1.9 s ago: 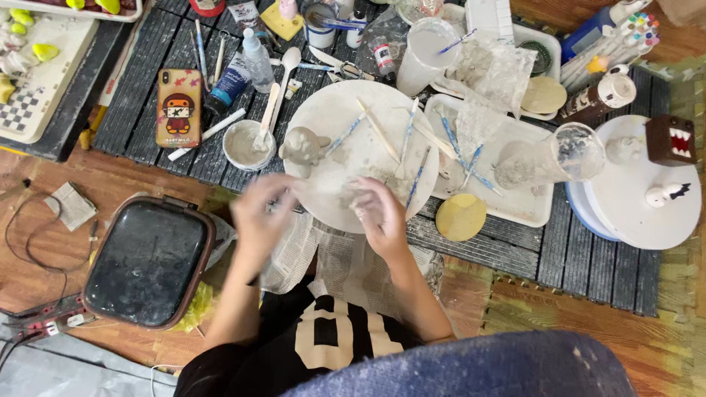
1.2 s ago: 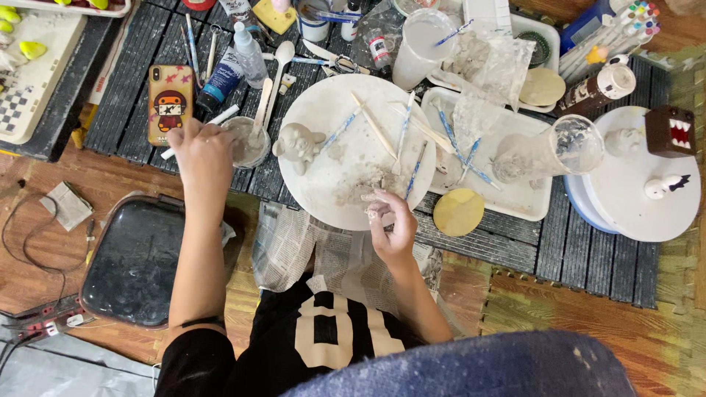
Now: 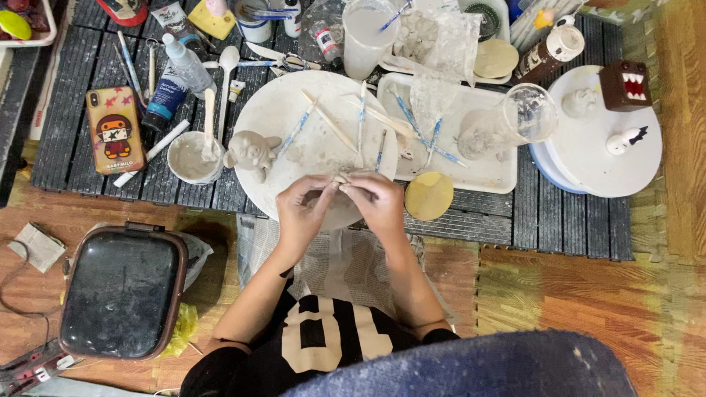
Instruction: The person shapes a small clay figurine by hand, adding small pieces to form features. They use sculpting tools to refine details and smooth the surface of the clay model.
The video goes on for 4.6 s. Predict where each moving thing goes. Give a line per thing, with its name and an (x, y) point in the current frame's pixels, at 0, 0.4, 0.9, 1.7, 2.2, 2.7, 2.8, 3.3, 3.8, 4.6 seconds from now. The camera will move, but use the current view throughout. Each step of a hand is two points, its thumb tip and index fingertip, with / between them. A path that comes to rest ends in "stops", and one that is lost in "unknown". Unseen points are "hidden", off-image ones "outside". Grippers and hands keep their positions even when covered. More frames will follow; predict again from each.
small piece of clay: (340, 179) (336, 181) (333, 183) (336, 185) (332, 182) (337, 185) (342, 186) (344, 183) (356, 178) (322, 194)
left hand: (332, 186)/(330, 180) (338, 186)/(336, 178) (333, 187)/(329, 181) (332, 195)/(328, 181) (321, 186)/(324, 179) (310, 194)/(313, 179) (308, 194)/(307, 182) (289, 186)/(290, 176) (300, 206)/(298, 197) (256, 189)/(238, 177)
right hand: (346, 187)/(347, 177) (341, 187)/(340, 174) (344, 186)/(343, 178) (344, 189)/(342, 177) (332, 193)/(337, 170) (337, 189)/(339, 174) (341, 190)/(342, 177) (354, 189)/(346, 176) (358, 183)/(354, 173) (321, 198)/(317, 185)

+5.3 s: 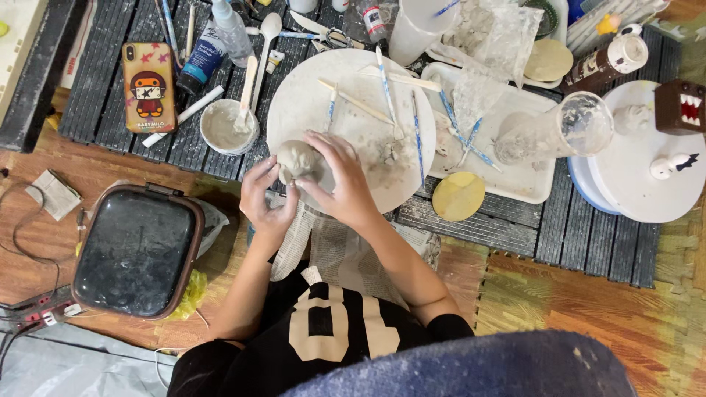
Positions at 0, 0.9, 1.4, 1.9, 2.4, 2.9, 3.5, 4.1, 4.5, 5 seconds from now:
gray clay figurine: (298, 161) (302, 165) (302, 166) (306, 171) (308, 173) (426, 133) stops
blue and white sculpting tool: (331, 110) (331, 110) (331, 110) (331, 110) (331, 110) (331, 110) (331, 110) (331, 110) (383, 176) (457, 234)
left hand: (291, 179)/(277, 167) (298, 184)/(286, 177) (295, 187)/(287, 172) (276, 176)/(276, 147) (293, 182)/(283, 130) (275, 172)/(284, 157) (299, 181)/(296, 179) (339, 222)/(346, 199) (328, 205)/(330, 197) (349, 224)/(352, 223)
right hand: (300, 182)/(309, 138) (304, 181)/(305, 137) (327, 179)/(329, 142) (364, 167)/(368, 144) (369, 164)/(373, 142) (358, 163)/(361, 152) (414, 165)/(423, 155) (331, 218)/(339, 208) (359, 183)/(350, 162) (458, 219)/(470, 209)

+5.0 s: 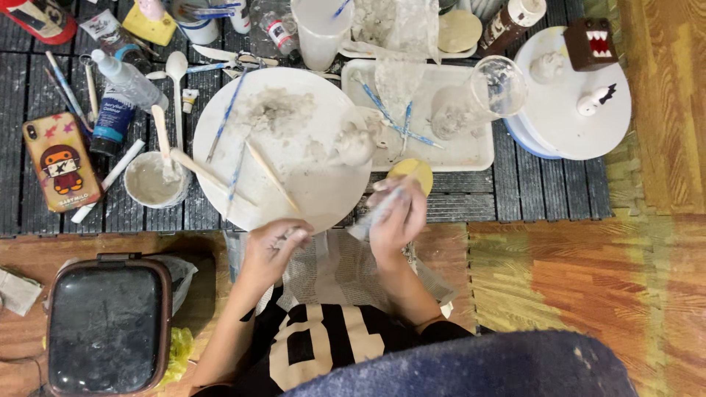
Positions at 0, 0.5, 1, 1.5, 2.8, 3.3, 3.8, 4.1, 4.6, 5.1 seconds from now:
small piece of clay: hidden hidden hidden hidden hidden hidden hidden (252, 235) (257, 239) (281, 241)
blue and white sculpting tool: (378, 212) (391, 163) (389, 158) (391, 160) (392, 160) (396, 166) (359, 167) (337, 168) (299, 168) (299, 168)
thin blue paintbrush: (225, 117) (225, 117) (225, 117) (225, 117) (225, 117) (225, 117) (225, 117) (225, 117) (293, 61) (337, 24)
left hand: (305, 231)/(308, 229) (315, 228)/(318, 227) (319, 230)/(322, 228) (318, 231)/(321, 229) (318, 231)/(320, 229) (315, 228)/(316, 227) (271, 232)/(291, 232) (264, 241)/(260, 223) (267, 244)/(265, 232) (295, 246)/(290, 234)
right hand: (402, 194)/(409, 181) (375, 151)/(383, 146) (373, 147)/(377, 140) (373, 146)/(376, 143) (374, 147)/(376, 143) (377, 151)/(381, 143) (282, 170)/(265, 151) (257, 176)/(229, 170) (216, 135)/(206, 127) (338, 27)/(335, 13)

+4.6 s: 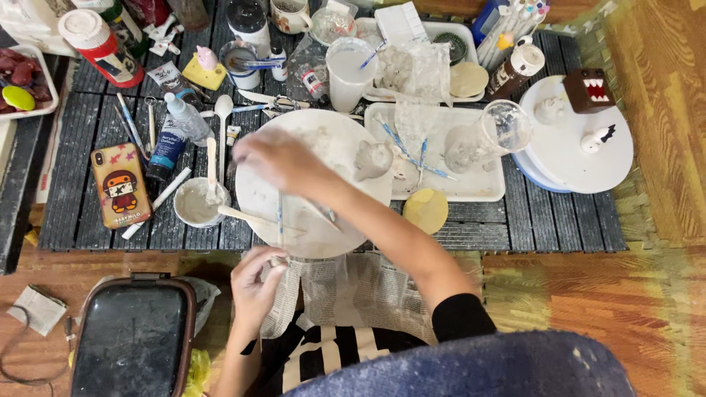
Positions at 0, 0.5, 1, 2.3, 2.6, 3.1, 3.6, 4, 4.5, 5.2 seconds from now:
small piece of clay: (277, 260) (300, 262) (327, 251) (311, 239) (310, 239) (308, 240) (308, 239) (306, 238) (316, 254) (296, 238)
thin blue paintbrush: (312, 119) (356, 83) (392, 53) (450, 184) (454, 197) (432, 201) (431, 212) (442, 213) (467, 232) (444, 249)
left hand: (285, 266)/(284, 254) (313, 269)/(309, 256) (337, 259)/(334, 244) (320, 245)/(320, 233) (318, 245)/(318, 233) (317, 244)/(316, 232) (317, 244)/(316, 232) (312, 243)/(311, 231) (324, 258)/(323, 246) (304, 239)/(301, 230)
right hand: (249, 163)/(241, 155) (362, 74)/(359, 62) (385, 57)/(382, 62) (451, 182)/(447, 180) (443, 187)/(441, 182) (425, 197)/(423, 195) (424, 204)/(422, 201) (431, 206)/(428, 201) (468, 230)/(462, 228) (445, 247)/(439, 243)

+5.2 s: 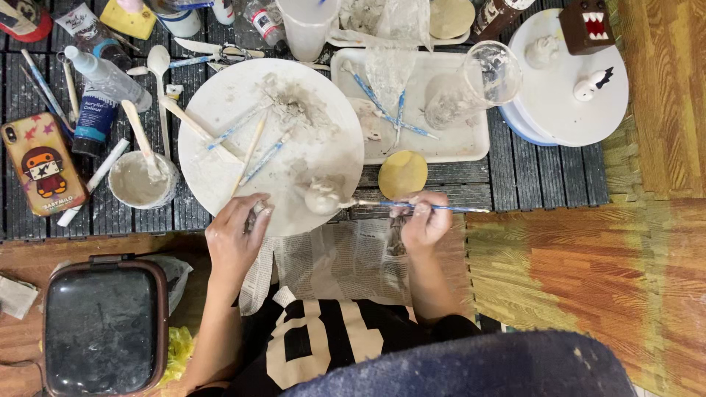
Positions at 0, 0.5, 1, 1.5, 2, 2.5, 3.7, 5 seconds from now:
gray clay figurine: (322, 196) (322, 196) (322, 196) (322, 196) (322, 196) (322, 196) (134, 183) (154, 197)
small piece of clay: (259, 207) (259, 206) (259, 207) (258, 205) (245, 201) hidden hidden hidden
thin blue paintbrush: (419, 206) (421, 213) (409, 215) (418, 215) (415, 215) (385, 208) (288, 201) (317, 180)
left hand: (269, 207)/(263, 197) (268, 206)/(263, 195) (270, 205)/(263, 195) (268, 205)/(262, 195) (255, 201)/(249, 191) (239, 211)/(231, 205) (217, 208)/(192, 226) (244, 222)/(212, 237)
right hand: (423, 203)/(417, 199) (426, 211)/(420, 207) (409, 216)/(404, 206) (415, 217)/(410, 206) (415, 216)/(407, 208) (385, 209)/(378, 203) (281, 201)/(278, 196) (314, 179)/(314, 175)

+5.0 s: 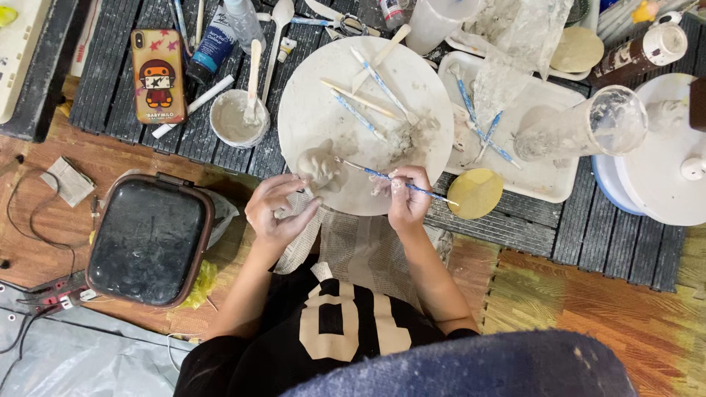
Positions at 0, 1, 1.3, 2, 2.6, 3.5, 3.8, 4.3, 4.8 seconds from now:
thin blue paintbrush: (397, 181) (256, 99) (244, 97) (262, 84) (372, 212) (361, 239) (359, 232) (370, 239) (373, 235)
right hand: (396, 179)/(397, 175) (246, 107)/(253, 97) (231, 105)/(241, 95) (248, 90)/(255, 85) (369, 202)/(371, 204) (349, 244)/(357, 236) (354, 241)/(359, 230) (363, 232)/(362, 230) (378, 226)/(371, 227)

